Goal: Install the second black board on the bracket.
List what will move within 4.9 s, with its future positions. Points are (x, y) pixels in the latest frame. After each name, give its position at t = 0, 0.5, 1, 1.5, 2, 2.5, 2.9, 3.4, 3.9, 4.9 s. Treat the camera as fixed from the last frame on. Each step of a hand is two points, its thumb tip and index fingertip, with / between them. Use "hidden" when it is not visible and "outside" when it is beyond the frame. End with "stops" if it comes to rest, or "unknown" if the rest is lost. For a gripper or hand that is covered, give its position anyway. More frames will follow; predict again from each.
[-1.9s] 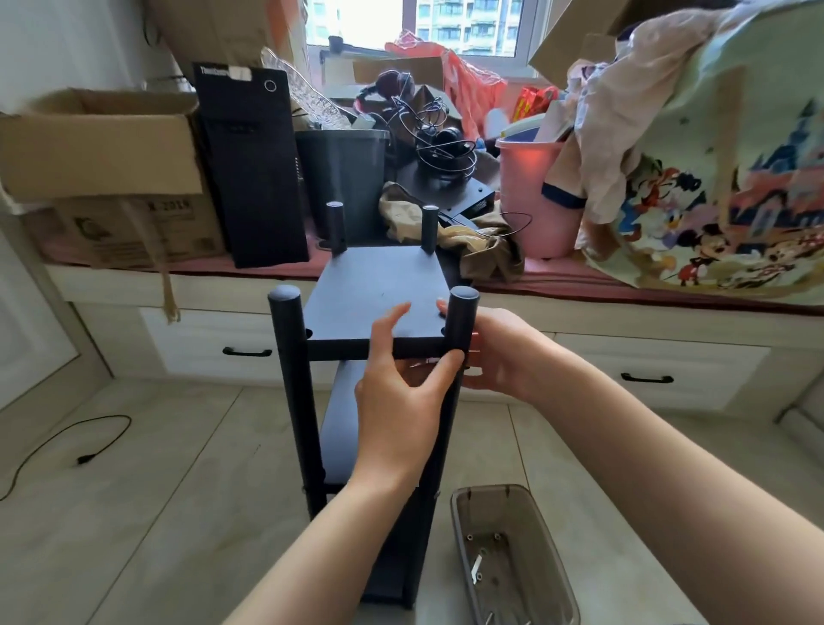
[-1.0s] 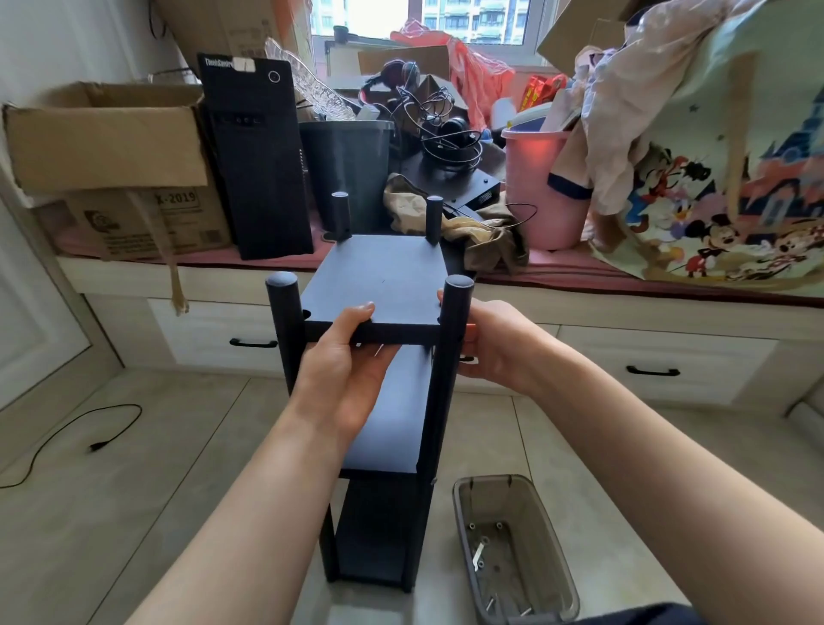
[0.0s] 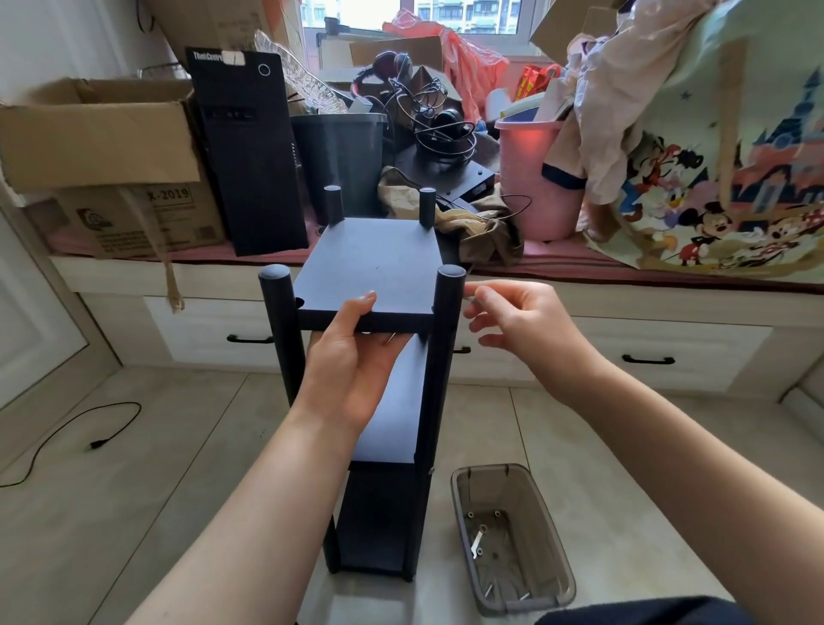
silver bolt: (470, 298) (476, 336) (469, 337) (461, 333) (457, 332) stops
left hand: (376, 293)/(377, 275) (379, 294)/(378, 278) (380, 297)/(375, 281) (380, 295)/(372, 286) (381, 296)/(373, 287) (382, 296)/(375, 293) (380, 300)/(377, 297) (379, 299)/(375, 288) stops
right hand: (480, 290)/(457, 292) (500, 342)/(483, 339) (491, 344)/(476, 334) (469, 342)/(466, 337) (458, 336)/(467, 335) (459, 337)/(464, 333) (460, 337)/(464, 331) (461, 337)/(465, 330) (461, 341)/(466, 337) (452, 332)/(459, 333)

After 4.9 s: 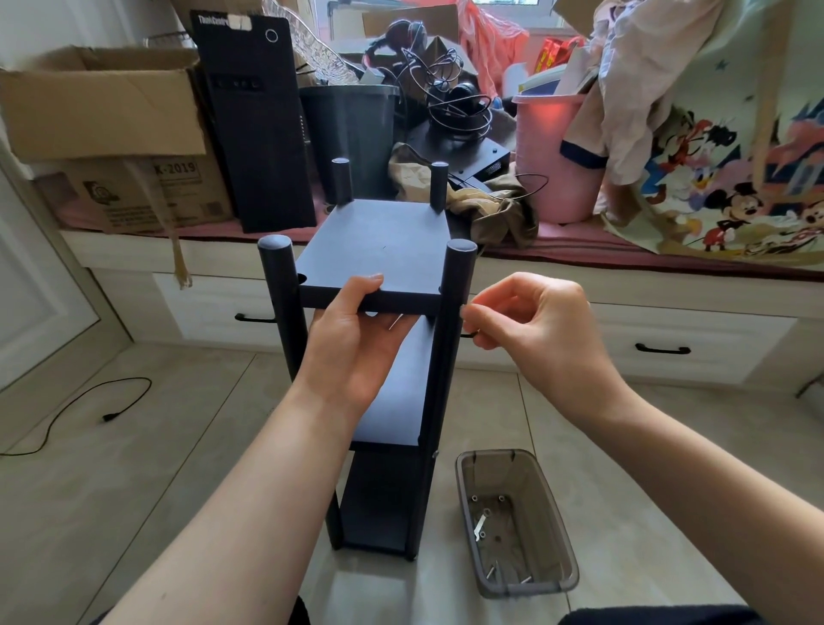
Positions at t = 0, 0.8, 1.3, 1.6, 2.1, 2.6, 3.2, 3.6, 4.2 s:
black tubular shelf rack: (386, 398) (385, 399) (386, 397) (384, 397) (385, 397) (386, 399) (391, 397) (403, 397) (408, 394)
left hand: (385, 279)/(385, 261) (386, 275)/(384, 257) (386, 274)/(385, 258) (385, 271)/(384, 263) (387, 272)/(391, 258) (383, 273)/(377, 267) (457, 315)/(428, 282) (467, 313)/(433, 276) (461, 312)/(423, 283)
right hand: (462, 310)/(470, 312) (463, 313)/(463, 316) (465, 309)/(465, 315) (462, 309)/(459, 318) (461, 302)/(471, 304) (458, 314)/(445, 253) (460, 309)/(448, 260) (462, 308)/(452, 271) (524, 399)/(513, 392)

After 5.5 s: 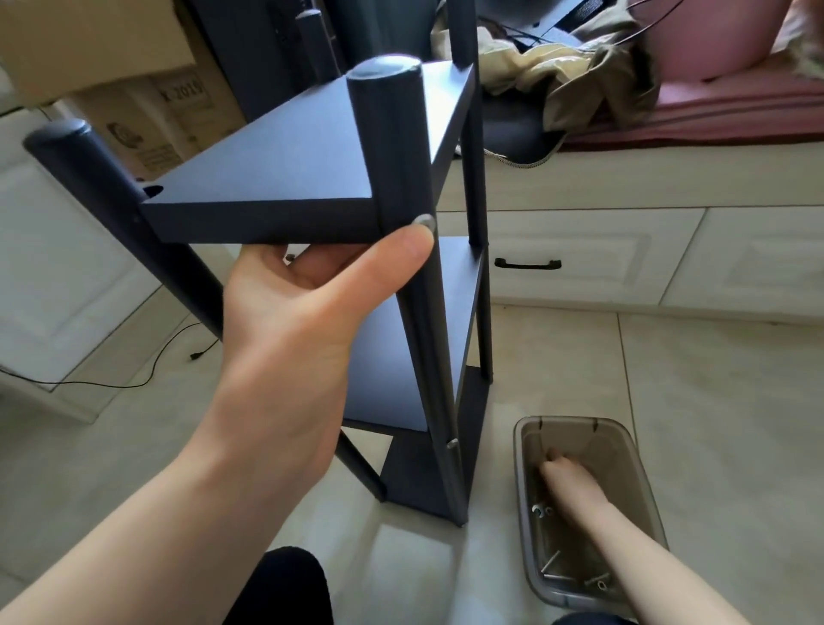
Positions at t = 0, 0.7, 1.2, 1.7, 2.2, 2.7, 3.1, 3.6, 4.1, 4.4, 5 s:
black tubular shelf rack: (393, 348) (392, 347) (355, 388) (317, 397) (323, 383) (322, 377) (325, 375) (319, 381) (326, 377) (289, 373) (126, 364)
black shelf board: (309, 157) (306, 148) (302, 139) (280, 127) (308, 141) (304, 121) (295, 119) (256, 97) (284, 108) (247, 112) (40, 162)
silver bolt: (425, 224) (427, 223) (435, 226) (438, 225) (439, 224) (443, 223) (433, 229) (435, 229) hidden hidden hidden
small metal nut: hidden hidden (543, 442) (502, 232) hidden hidden hidden hidden hidden hidden hidden
left hand: (411, 245)/(379, 214) (414, 241)/(379, 208) (428, 238)/(383, 214) (430, 230)/(379, 203) (430, 230)/(367, 192) (434, 233)/(373, 191) (396, 224)/(376, 190) (334, 191)/(360, 183) (212, 157)/(290, 161) (183, 169)/(218, 175) outside/(31, 211)
right hand: (552, 473)/(550, 469) (551, 478)/(553, 482) (550, 437)/(559, 449) (495, 197)/(446, 235) (396, 145)/(372, 162) (403, 133)/(379, 144) (400, 130)/(379, 150) (474, 170)/(419, 212) (399, 202)/(412, 291) (344, 201)/(369, 279) (32, 181)/(123, 268)

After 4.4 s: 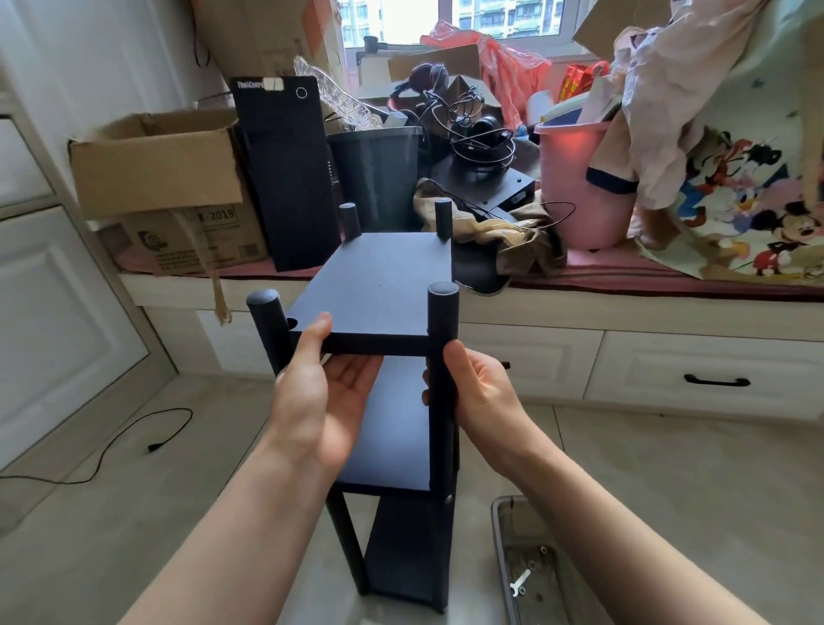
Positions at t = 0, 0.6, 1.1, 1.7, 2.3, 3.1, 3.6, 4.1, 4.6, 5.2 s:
black tubular shelf rack: (390, 436) (265, 432) (163, 487) (195, 534) (248, 540) (235, 538) (241, 538) (247, 534) (241, 540) (237, 539)
black shelf board: (377, 286) (216, 294) (85, 377) (85, 527) (146, 589) (125, 580) (138, 578) (147, 579) (139, 590) (127, 590)
small metal nut: hidden hidden hidden (85, 550) outside outside hidden hidden hidden hidden
left hand: (338, 313)/(350, 315) (170, 326)/(192, 324) (13, 431)/(40, 421) (53, 619)/(71, 612) outside outside outside/(136, 624) outside/(127, 600) outside/(134, 610) outside/(139, 611)
right hand: (441, 340)/(429, 378) (254, 316)/(279, 367) (38, 389)/(93, 422) (7, 593)/(85, 583) outside outside (146, 598)/outside (142, 552)/(152, 551) (136, 566)/(146, 561) (155, 501)/(168, 513)

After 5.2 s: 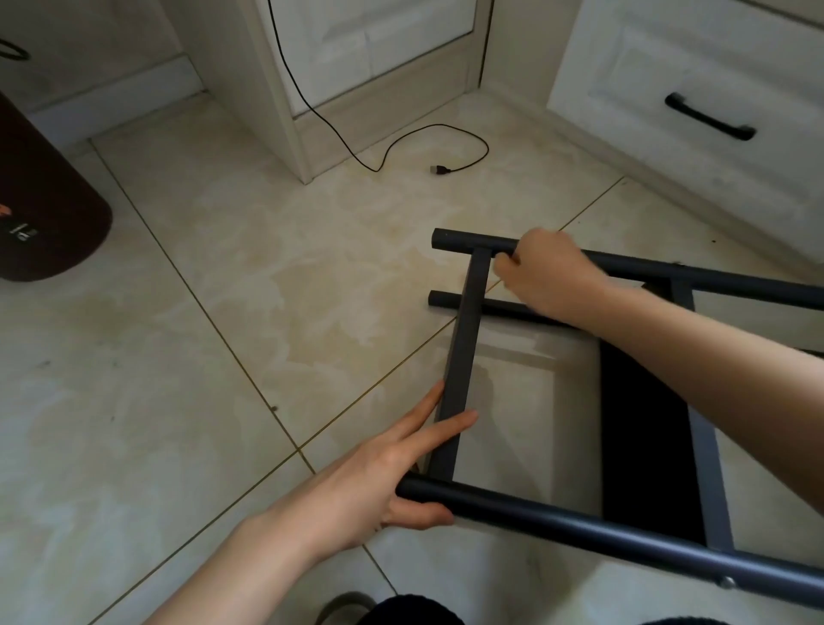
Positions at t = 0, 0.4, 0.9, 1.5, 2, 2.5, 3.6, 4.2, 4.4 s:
black tubular shelf rack: (654, 415) (653, 415) (654, 418) (671, 409) (678, 402) stops
small metal nut: hidden hidden hidden hidden (480, 452) (466, 460) hidden hidden hidden
right hand: (499, 253)/(514, 282) (485, 255)/(508, 247) (487, 253)/(532, 249) (509, 376)/(490, 356) (484, 447)/(471, 459) (471, 458)/(459, 467) (441, 466)/(426, 475) (440, 465)/(429, 480) (444, 466)/(438, 479)

